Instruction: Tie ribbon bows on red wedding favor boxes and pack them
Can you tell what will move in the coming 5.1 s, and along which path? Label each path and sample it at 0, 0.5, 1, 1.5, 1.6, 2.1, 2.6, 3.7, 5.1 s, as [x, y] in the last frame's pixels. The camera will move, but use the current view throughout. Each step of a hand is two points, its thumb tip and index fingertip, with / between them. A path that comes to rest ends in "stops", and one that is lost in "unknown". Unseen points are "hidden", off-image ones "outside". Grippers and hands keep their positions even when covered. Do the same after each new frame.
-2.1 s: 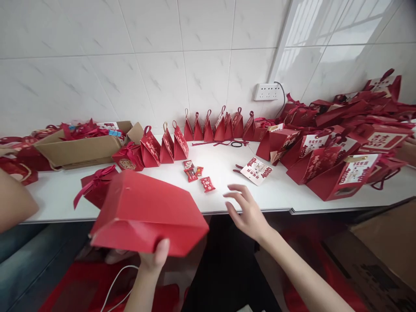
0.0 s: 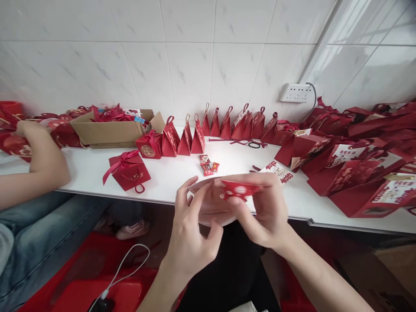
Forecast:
red favor box with window: [216, 205] [221, 211] [222, 211] [221, 211] [223, 205] [223, 202] [208, 197] [222, 202] [224, 203]
red polka-dot candy packet: [239, 190] [207, 209] [207, 207] [211, 204] [213, 197] [214, 199] [212, 199] [209, 198] [209, 203]
red and black snack packet: [207, 169] [207, 169] [218, 173] [247, 165] [251, 163] [257, 173] [232, 199] [211, 210] [212, 215]
small orange wrapped candy: [215, 166] [215, 166] [215, 166] [215, 166] [215, 166] [215, 166] hidden [229, 177] hidden
left hand: [211, 216]/[212, 183] [210, 225]/[211, 187] [211, 226]/[211, 189] [210, 221]/[211, 186] [209, 217]/[211, 185] [208, 210]/[209, 181] [214, 208]/[215, 179] [208, 214]/[211, 181] [209, 217]/[211, 181]
right hand: [235, 200]/[235, 183] [218, 163]/[216, 155] [219, 174]/[213, 171] [246, 159]/[240, 165] [254, 157]/[247, 161] [270, 164]/[263, 171] [238, 181]/[243, 188] [231, 177]/[229, 175] [205, 159]/[212, 163]

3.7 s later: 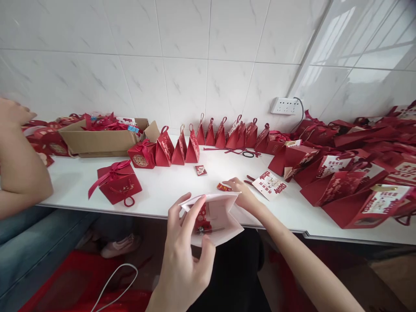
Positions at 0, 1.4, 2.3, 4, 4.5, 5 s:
red favor box with window: [216, 218] [217, 219] [219, 212] [231, 192] stops
red and black snack packet: [204, 227] [202, 237] hidden hidden hidden hidden
red and cream candy packet: [201, 170] [199, 171] [243, 180] hidden hidden hidden
left hand: [201, 231]/[204, 196] [203, 234]/[204, 196] [207, 219]/[210, 188] [223, 168]/[227, 164] [225, 170]/[220, 166] [223, 175]/[226, 178]
right hand: [225, 188]/[223, 186] [199, 169]/[206, 173] [252, 167]/[245, 166] unknown

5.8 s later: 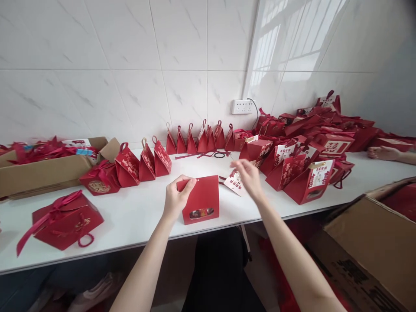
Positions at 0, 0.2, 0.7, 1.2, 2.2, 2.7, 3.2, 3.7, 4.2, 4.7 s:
white illustrated wedding card: [235, 182] [237, 182] [235, 158] [193, 163] [199, 193] [197, 195] [201, 193] [204, 192] stops
right hand: [229, 166]/[228, 169] [240, 176]/[246, 173] [240, 164]/[250, 151] [211, 168]/[212, 164] [210, 190]/[217, 190] [208, 178]/[200, 177] [210, 177]/[205, 176] [211, 175]/[209, 176] [221, 184]/[224, 183] [229, 174]/[227, 176]

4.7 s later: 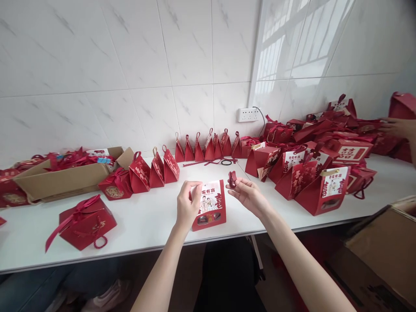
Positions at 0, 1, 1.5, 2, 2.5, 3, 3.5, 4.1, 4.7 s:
white illustrated wedding card: [210, 198] [209, 199] [202, 206] [203, 206] [207, 206] [204, 207] [205, 206] stops
dark red ribbon handle: [232, 179] [215, 182] [201, 189] [202, 190] [205, 191] stops
right hand: [235, 181]/[233, 183] [219, 184]/[215, 184] [207, 191]/[201, 190] [209, 194]/[202, 194] [203, 193]/[203, 190] [212, 192]/[208, 199] [214, 191]/[207, 199] [213, 191]/[208, 199] [213, 189]/[204, 193]

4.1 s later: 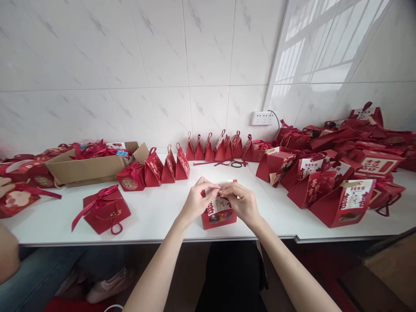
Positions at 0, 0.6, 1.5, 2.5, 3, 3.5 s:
red favor box with window: [219, 211] [219, 211] [219, 209] [231, 212] [226, 224] [220, 225]
white illustrated wedding card: [219, 204] [219, 202] [220, 201] [232, 212] [232, 226] [231, 228]
dark red ribbon handle: [221, 190] [220, 192] [223, 188] [236, 199] [252, 226] [250, 236]
left hand: [218, 190]/[221, 190] [214, 186]/[212, 186] [219, 185]/[213, 187] [224, 209]/[222, 212] [237, 240]/[234, 244] [240, 244]/[235, 246]
right hand: [227, 191]/[221, 198] [226, 188]/[217, 192] [222, 183]/[226, 183] [233, 191]/[223, 183] [256, 204]/[246, 205] [249, 224]/[237, 224]

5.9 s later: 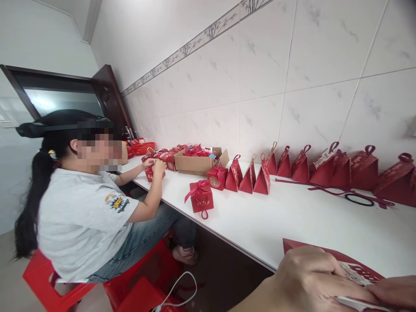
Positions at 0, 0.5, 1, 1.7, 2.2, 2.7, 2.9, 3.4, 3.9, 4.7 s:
red favor box with window: [332, 269] [332, 265] [335, 265] [345, 272] [343, 270] [351, 272] [354, 273] [358, 273] [361, 293] [350, 286]
white illustrated wedding card: [356, 274] [355, 268] [347, 262] [341, 262] [346, 264] [349, 262] [353, 262] [359, 265] [372, 294] [362, 289]
dark red ribbon handle: hidden hidden outside [404, 305] [400, 305] [403, 300] [402, 300] [392, 298] outside outside
left hand: outside [378, 305]/[365, 295] [385, 303]/[370, 290] [362, 289]/[367, 285] [365, 291]/[357, 280] [362, 288]/[360, 286] [364, 286]/[361, 283] [361, 285]/[364, 284] outside outside

